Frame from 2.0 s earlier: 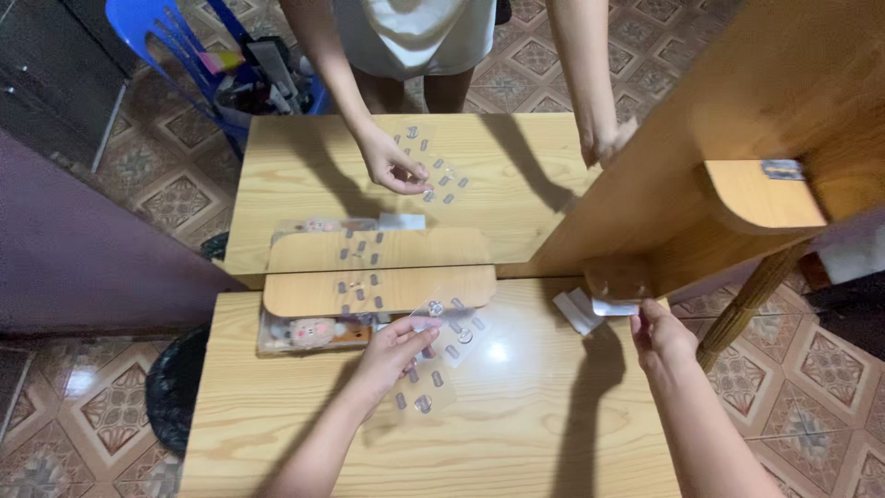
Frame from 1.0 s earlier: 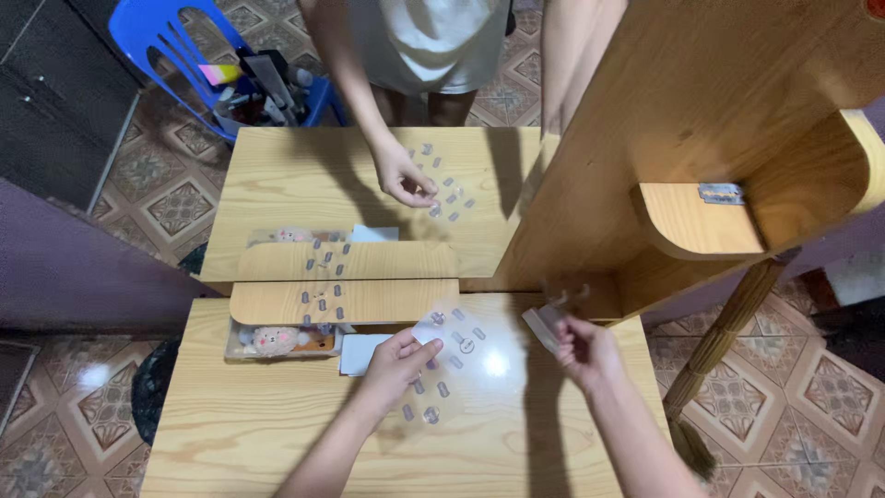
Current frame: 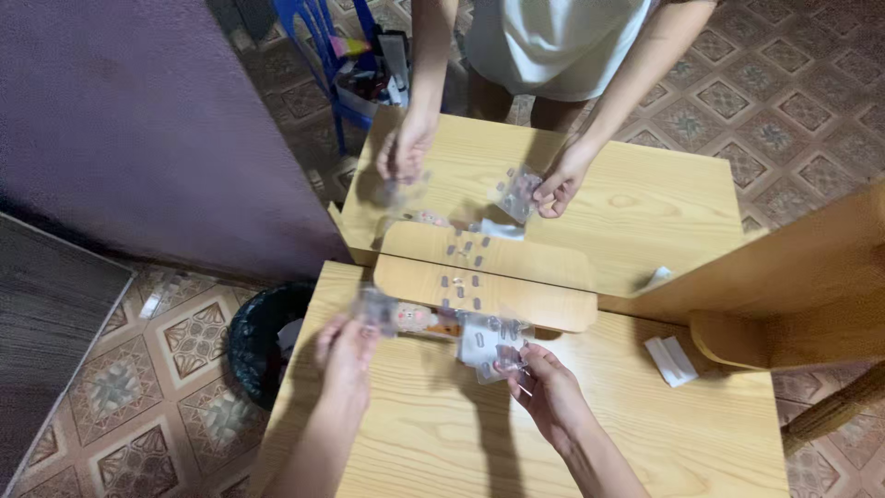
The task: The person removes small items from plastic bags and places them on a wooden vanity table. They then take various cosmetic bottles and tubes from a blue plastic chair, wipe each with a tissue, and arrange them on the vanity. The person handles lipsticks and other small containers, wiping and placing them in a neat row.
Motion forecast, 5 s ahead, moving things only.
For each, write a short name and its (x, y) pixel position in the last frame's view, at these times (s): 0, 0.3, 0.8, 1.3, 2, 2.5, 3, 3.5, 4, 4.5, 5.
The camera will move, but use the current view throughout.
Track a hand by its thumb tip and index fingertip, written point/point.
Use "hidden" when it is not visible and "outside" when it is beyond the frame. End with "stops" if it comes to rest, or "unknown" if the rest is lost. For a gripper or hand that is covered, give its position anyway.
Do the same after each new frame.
clear adhesive hook sheet: (375, 311) (355, 303) (375, 285) (375, 289) (384, 286) (391, 292) (393, 302) (381, 304) hidden hidden hidden
clear adhesive hook sheet: (483, 339) (454, 339) (453, 341) (446, 339) (441, 329) (439, 331) (439, 355) (403, 344) (343, 282) (379, 298) (379, 301)
clear adhesive hook sheet: (501, 353) (467, 357) (463, 364) (454, 361) (449, 352) (448, 354) (448, 377) (415, 366) (399, 303) (447, 327) (435, 345)
clear plastic tray with plush toys: (419, 320) (419, 320) (419, 320) (419, 320) (419, 320) (419, 320) (425, 314) (400, 309) (379, 303) stops
left hand: (363, 320)/(352, 312) (355, 307)/(342, 291) (376, 293)/(358, 263) (377, 300)/(362, 284) (392, 297)/(366, 266) (387, 294)/(382, 276) (398, 316)/(385, 297) (374, 341)/(354, 322) (349, 294)/(348, 280) (381, 314)/(373, 283) (376, 310)/(368, 285)
right hand: (528, 347)/(522, 346) (492, 353)/(492, 351) (486, 362)/(487, 360) (476, 359)/(477, 359) (473, 351)/(473, 350) (473, 352)/(473, 351) (473, 371)/(474, 370) (441, 359)/(443, 357) (418, 305)/(414, 307) (468, 324)/(461, 324) (454, 341)/(449, 340)

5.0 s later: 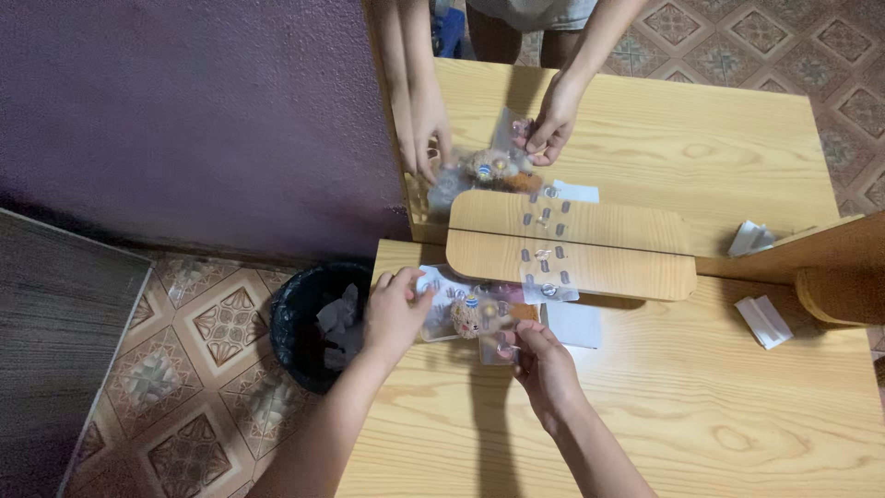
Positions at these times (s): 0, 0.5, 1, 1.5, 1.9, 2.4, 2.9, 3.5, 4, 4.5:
clear adhesive hook sheet: (502, 335) (482, 319) (379, 279) (412, 302) (415, 259) (437, 294) (430, 301) (448, 287) (451, 278) (448, 277)
clear plastic tray with plush toys: (476, 313) (476, 313) (473, 303) (475, 300) (478, 301) (478, 300) (479, 300) (482, 298) (485, 292) (491, 292)
left hand: (430, 299)/(418, 272) (433, 291)/(420, 274) (381, 283)/(383, 280) (420, 302)/(408, 282) (410, 268)/(407, 263) (426, 298)/(421, 291) (404, 299)/(404, 299) (420, 295)/(409, 291) (446, 300)/(437, 284) (445, 294)/(416, 253)
right hand: (524, 329)/(518, 328) (508, 320)/(503, 322) (491, 313)/(489, 309) (510, 323)/(517, 298) (507, 322)/(515, 297) (488, 329)/(506, 290) (500, 319)/(512, 296) (497, 328)/(499, 290) (503, 317)/(513, 278) (504, 321)/(511, 299)

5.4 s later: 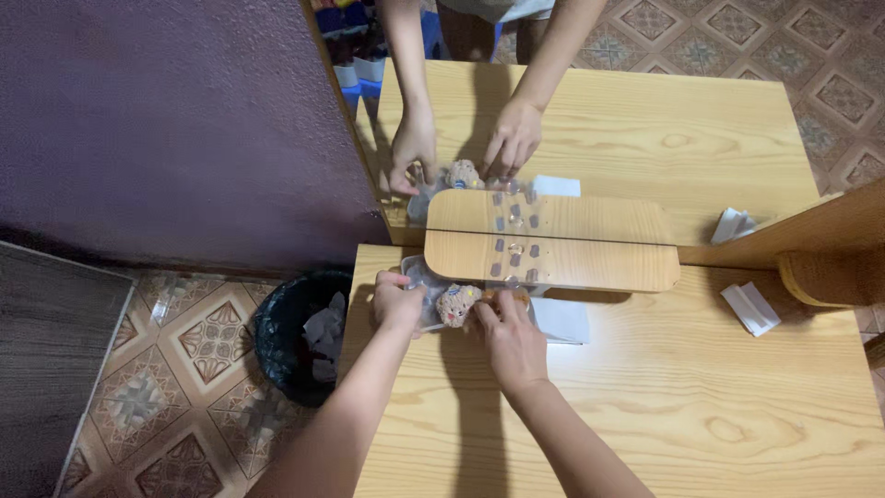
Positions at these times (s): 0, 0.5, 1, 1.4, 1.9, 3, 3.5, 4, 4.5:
clear adhesive hook sheet: (419, 285) (416, 281) (410, 282) (404, 283) (395, 288) (392, 276) stops
clear adhesive hook sheet: (516, 264) (516, 264) (516, 264) (516, 264) (516, 264) (530, 360) (540, 315) (521, 306) hidden
clear plastic tray with plush toys: (460, 300) (461, 309) (456, 312) (452, 311) (428, 315) (443, 310) (450, 301) (438, 304) (417, 297)
left hand: (422, 291)/(404, 284) (423, 286)/(399, 272) (414, 286)/(399, 269) (414, 294)/(393, 265) (389, 296)/(377, 279) (445, 342)/(421, 335) (417, 344)/(392, 340) (390, 322)/(375, 302) (366, 339)/(354, 324)
right hand: (491, 325)/(479, 306) (484, 345)/(473, 310) (482, 367)/(479, 320) (478, 359)/(488, 317) (455, 368)/(455, 334) (564, 364)/(560, 363) (545, 322)/(547, 314) (534, 313)/(531, 312) (556, 336)/(552, 315)

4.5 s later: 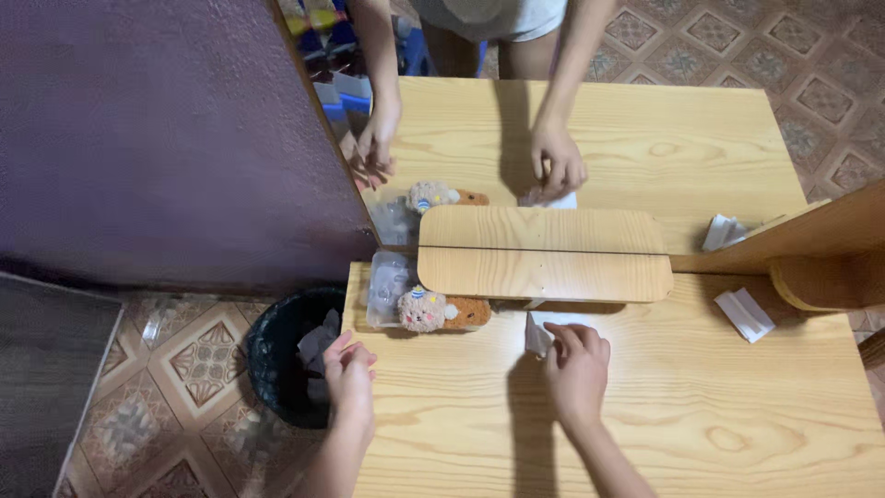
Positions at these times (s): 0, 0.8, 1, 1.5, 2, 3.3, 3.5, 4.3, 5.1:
white tissue: (553, 331) outside outside outside outside outside outside hidden hidden
left hand: (363, 350)/(351, 335) (443, 478)/(429, 469) outside/(423, 497) outside outside outside outside unknown
right hand: (554, 344)/(550, 323) (463, 461)/(448, 450) outside outside outside outside outside unknown

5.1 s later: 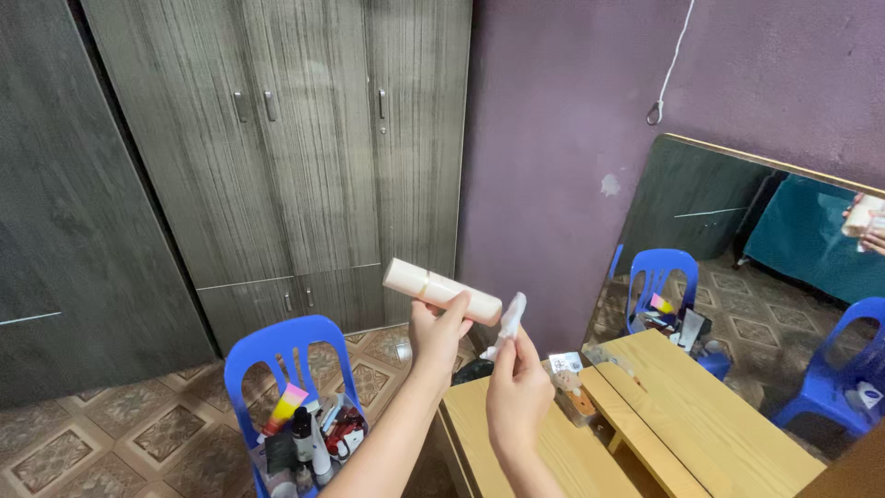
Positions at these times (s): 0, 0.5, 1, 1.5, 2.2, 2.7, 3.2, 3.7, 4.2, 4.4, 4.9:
white tissue: (512, 317) (524, 317) (604, 279) (646, 295) (698, 322) (709, 358) (715, 360) (719, 356) (670, 353) (621, 361) (444, 386)
pale pink cylindrical bottle: (442, 292) (470, 286) (546, 341) (621, 361) (669, 361) (681, 383) (680, 396) (683, 388) (670, 379) stops
left hand: (465, 294)/(449, 292) (495, 294)/(473, 287) (545, 363)/(539, 327) (614, 370)/(619, 350) (668, 380)/(666, 355) (646, 400)/(654, 397) (674, 407)/(672, 402) (675, 398)/(668, 385) (648, 349)/(652, 355) (613, 362)/(613, 362) (429, 387)/(431, 387)
right hand: (507, 343)/(511, 324) (525, 329)/(521, 317) (600, 299)/(590, 258) (646, 328)/(653, 319) (684, 348)/(695, 344) (687, 379)/(697, 381) (694, 385)/(692, 387) (704, 378)/(713, 378) (679, 354)/(683, 343) (632, 366)/(622, 349) (454, 384)/(449, 384)

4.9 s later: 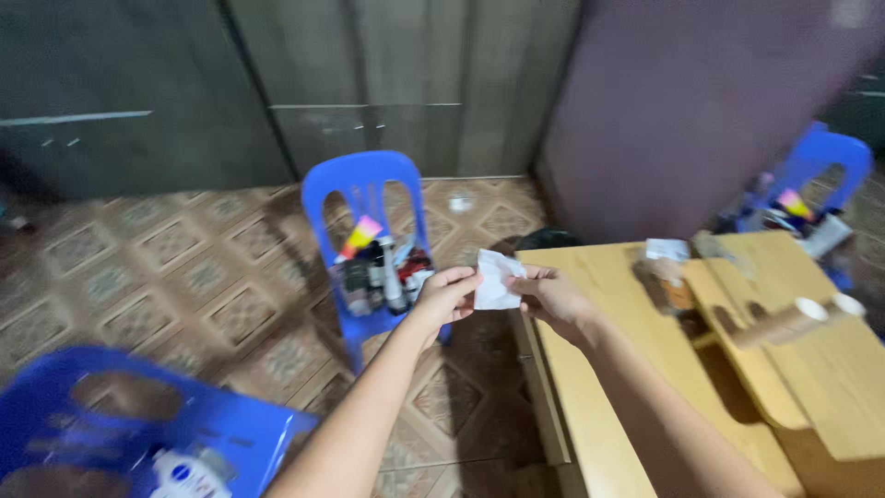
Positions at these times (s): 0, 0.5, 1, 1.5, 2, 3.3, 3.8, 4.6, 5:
white tissue: (498, 279) (304, 338) (275, 392) (296, 384) (306, 372) (445, 240) (488, 263) (587, 305) (699, 312)
white Nivea pump bottle: (187, 477) (187, 477) (187, 477) (263, 406) (247, 393) (245, 226) (300, 245) (571, 230) (721, 247)
left hand: (480, 278)/(482, 277) (252, 342)/(263, 343) (255, 439)/(265, 442) (303, 443)/(307, 451) (293, 425)/(300, 429) (393, 257)/(393, 235) (426, 276)/(422, 250) (571, 288)/(565, 256) (634, 307)/(635, 276)
right hand: (510, 280)/(504, 278) (313, 331)/(312, 330) (280, 385)/(277, 388) (300, 376)/(301, 381) (312, 365)/(315, 370) (442, 254)/(433, 237) (495, 275)/(481, 265) (601, 301)/(588, 287) (719, 311)/(708, 294)

